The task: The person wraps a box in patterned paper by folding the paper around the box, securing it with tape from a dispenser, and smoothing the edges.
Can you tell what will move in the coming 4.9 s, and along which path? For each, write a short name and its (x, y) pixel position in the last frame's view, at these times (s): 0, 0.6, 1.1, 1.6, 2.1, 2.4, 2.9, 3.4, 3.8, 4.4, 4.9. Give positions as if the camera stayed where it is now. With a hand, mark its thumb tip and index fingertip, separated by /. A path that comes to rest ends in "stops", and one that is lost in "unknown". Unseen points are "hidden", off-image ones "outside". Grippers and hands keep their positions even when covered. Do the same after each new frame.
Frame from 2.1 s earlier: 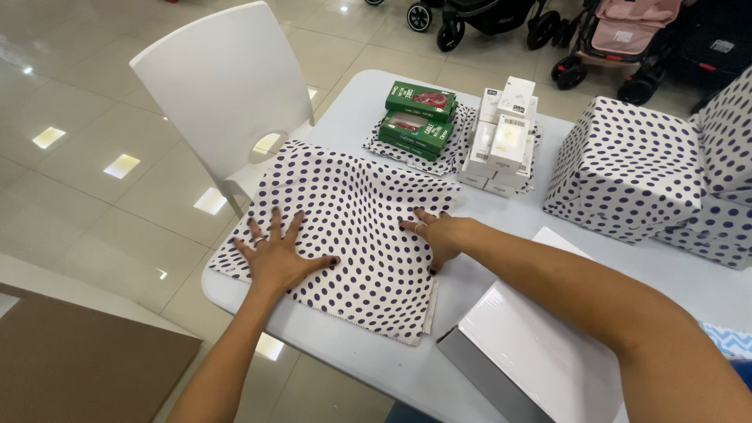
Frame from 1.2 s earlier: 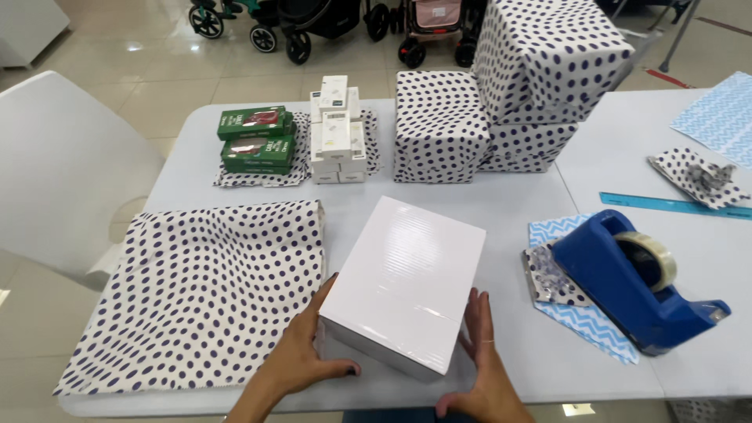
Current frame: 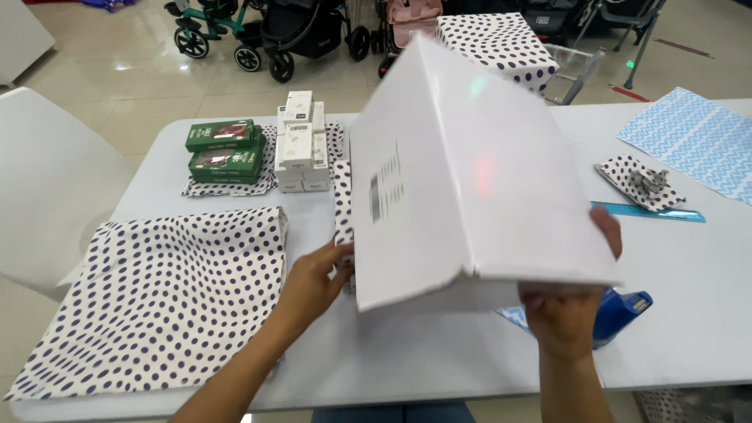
plain white cardboard box: (470, 188) (380, 145) (384, 138) stops
white box with polka-dot wrapping: (344, 223) (396, 297) (402, 299) (397, 285) (394, 243) (393, 243) (394, 241) (393, 243) (390, 242) stops
polka-dot wrapping paper sheet: (344, 223) (396, 297) (402, 299) (397, 285) (394, 243) (393, 243) (394, 241) (393, 243) (390, 242) stops
left hand: (349, 268)/(359, 247) (356, 373)/(355, 339) (356, 373)/(333, 315) (342, 311)/(323, 263) (348, 252)/(372, 218) (374, 241)/(379, 213) (382, 244)/(382, 218) (381, 244)/(380, 220) (383, 245)/(380, 201) (379, 274)/(395, 257) (378, 275)/(396, 258)
right hand: (534, 278)/(602, 215) (389, 168)/(419, 132) (486, 233)/(472, 222) (451, 257)/(447, 237) (434, 220)/(419, 208) (406, 231)/(412, 231) (402, 243)/(406, 238) (404, 243)/(413, 239) (409, 233)/(405, 226) (386, 217)/(379, 216) (387, 187)/(382, 184)

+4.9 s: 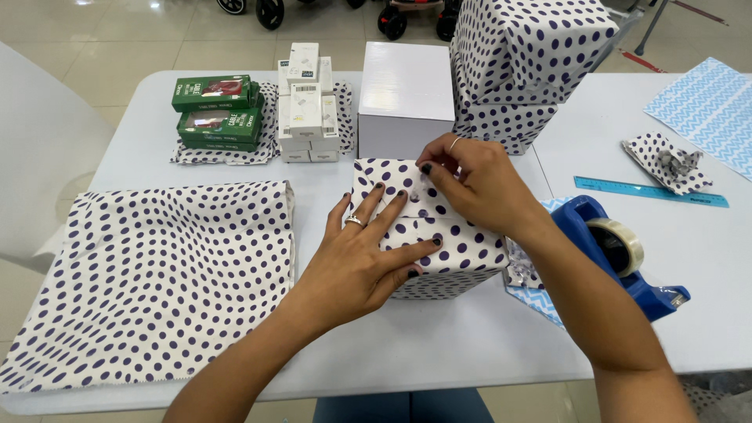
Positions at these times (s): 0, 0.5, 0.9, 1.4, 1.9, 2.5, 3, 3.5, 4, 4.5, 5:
white box with polka-dot wrapping: (425, 229) (431, 220) (430, 225) (437, 302) (429, 310) (423, 306) (426, 304) (433, 303) (438, 286) (425, 271) (421, 269)
polka-dot wrapping paper sheet: (425, 229) (431, 220) (430, 225) (437, 302) (429, 310) (423, 306) (426, 304) (433, 303) (438, 286) (425, 271) (421, 269)
left hand: (420, 269)/(437, 249) (414, 264)/(438, 240) (386, 284)/(348, 221) (378, 311)/(356, 256) (433, 297)/(403, 196) (434, 300)/(421, 233) (433, 301)/(421, 233) (429, 304)/(421, 230) (422, 368)/(423, 278) (440, 328)/(421, 231) (434, 336)/(425, 249)
right hand: (429, 166)/(423, 162) (531, 259)/(526, 256) (501, 286)/(518, 258) (497, 299)/(488, 293) (425, 238)/(426, 232) (422, 271)/(429, 271) (437, 293)/(443, 296) (521, 263)/(517, 266) (541, 260)/(533, 251) (420, 284)/(415, 263) (432, 312)/(432, 310)

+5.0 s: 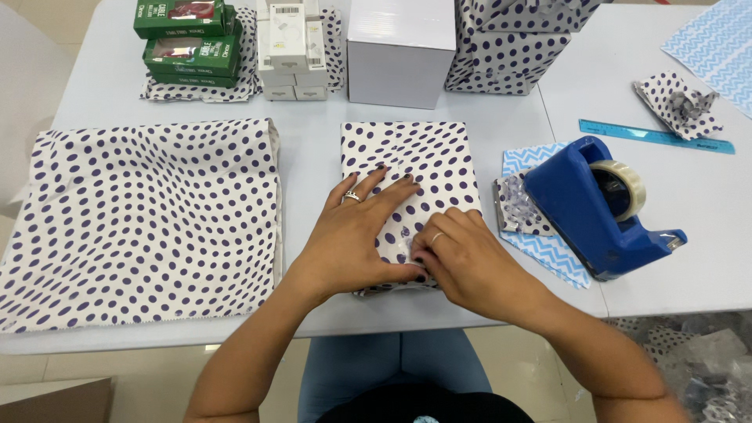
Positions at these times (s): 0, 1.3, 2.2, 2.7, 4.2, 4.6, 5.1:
white box with polka-dot wrapping: (409, 207) (409, 207) (414, 201) (412, 203) (450, 222) stops
polka-dot wrapping paper sheet: (409, 207) (409, 207) (414, 201) (412, 203) (450, 222) stops
left hand: (422, 277)/(415, 190) (425, 272)/(410, 185) (415, 234)/(414, 184) (327, 278)/(344, 217) (420, 217)/(433, 176) (440, 204)/(443, 186) (420, 181)/(431, 192)
right hand: (421, 255)/(421, 253) (412, 213)/(414, 212) (519, 210)/(526, 207) (480, 283)/(489, 222) (456, 195)/(442, 181) (471, 228)/(472, 188) (473, 225)/(462, 186)

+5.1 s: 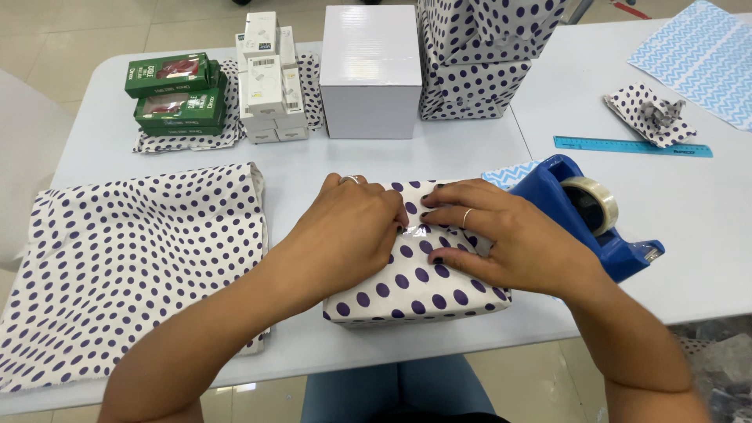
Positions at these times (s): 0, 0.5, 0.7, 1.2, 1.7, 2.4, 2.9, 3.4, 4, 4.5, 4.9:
white box with polka-dot wrapping: (417, 255) (417, 253) (417, 253) (419, 253) (418, 253) (421, 257) (419, 257) (416, 256) (421, 275) stops
polka-dot wrapping paper sheet: (417, 255) (417, 253) (417, 253) (419, 253) (418, 253) (421, 257) (419, 257) (416, 256) (421, 275) stops
left hand: (384, 219)/(399, 228) (363, 236)/(407, 219) (377, 225)/(406, 214) (404, 216)/(382, 216) (398, 229)/(385, 224) (403, 227)/(419, 181) (423, 219)/(431, 227) (418, 211)/(427, 222) (468, 221)/(467, 195) (504, 223)/(518, 156) (347, 236)/(328, 186)
right hand: (436, 259)/(422, 222) (436, 258)/(424, 224) (436, 258)/(424, 225) (437, 258)/(426, 227) (436, 258)/(424, 226) (444, 237)/(434, 224) (443, 227)/(437, 224) (439, 228)/(442, 231) (472, 224)/(484, 191) (546, 186)/(569, 183) (509, 226)/(510, 226)

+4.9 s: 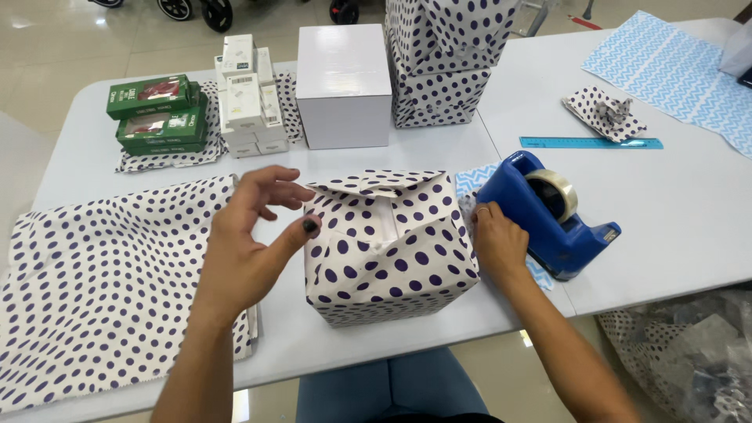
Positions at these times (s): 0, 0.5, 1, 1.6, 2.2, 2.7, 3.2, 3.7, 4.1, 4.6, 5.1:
white box with polka-dot wrapping: (388, 247) (386, 248) (371, 254) (367, 238) (392, 212) (436, 110) outside (345, 15) stops
polka-dot wrapping paper sheet: (388, 247) (387, 248) (373, 259) (302, 263) (316, 247) (318, 257) (315, 245) (348, 228) (342, 164) (329, 235) (219, 321)
left hand: (315, 219)/(297, 177) (307, 261)/(313, 238) (329, 277)/(306, 236) (247, 288)/(228, 266) (405, 377)/(373, 312) (339, 358)/(346, 300) (358, 335)/(349, 301) (311, 302)/(323, 287) (160, 161)/(195, 176) (75, 317)/(83, 269) outside
right hand: (478, 218)/(479, 218) (468, 215)/(455, 198) (417, 249)/(425, 192) (390, 322)/(389, 277) (425, 251)/(387, 175) (545, 96)/(543, 25) (331, 37)/outside (522, 129)/(452, 138) (536, 217)/(493, 158) (519, 206)/(549, 160) (420, 214)/(460, 121)

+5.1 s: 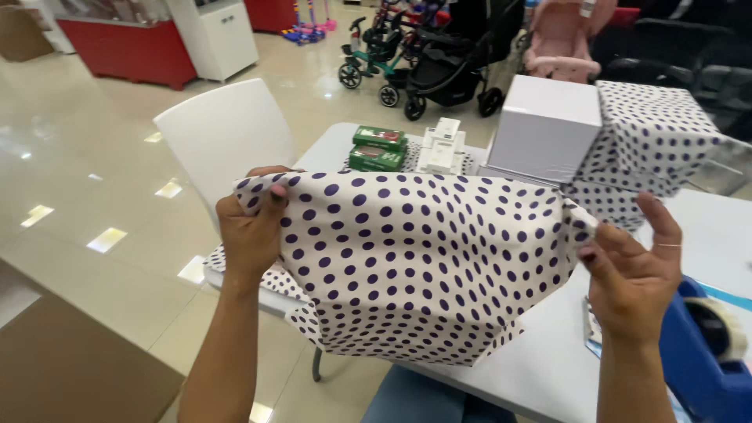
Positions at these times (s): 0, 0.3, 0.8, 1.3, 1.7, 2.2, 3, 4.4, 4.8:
polka-dot wrapping paper sheet: (417, 261) (395, 250) (344, 257) (334, 241) (337, 218) (328, 231) (324, 215) (426, 186) (426, 186)
polka-dot wrapped box: (652, 133) (652, 133) (652, 133) (652, 133) (652, 133) (652, 133) (652, 133) (652, 133) (687, 126)
left hand: (279, 185)/(291, 196) (244, 195)/(258, 200) (199, 164)/(207, 169) (225, 149)/(230, 165) (251, 170)/(252, 165) (269, 198)/(254, 183) (340, 249)/(335, 225) (628, 220)/(616, 178) (693, 119)/(630, 127)
right hand: (589, 253)/(646, 200) (566, 265)/(574, 169) (483, 212)/(488, 203) (428, 217)/(453, 181) (427, 180)/(445, 172) (408, 233)/(405, 221) (381, 235)/(398, 200) (700, 205)/(732, 177) (700, 189)/(734, 145)

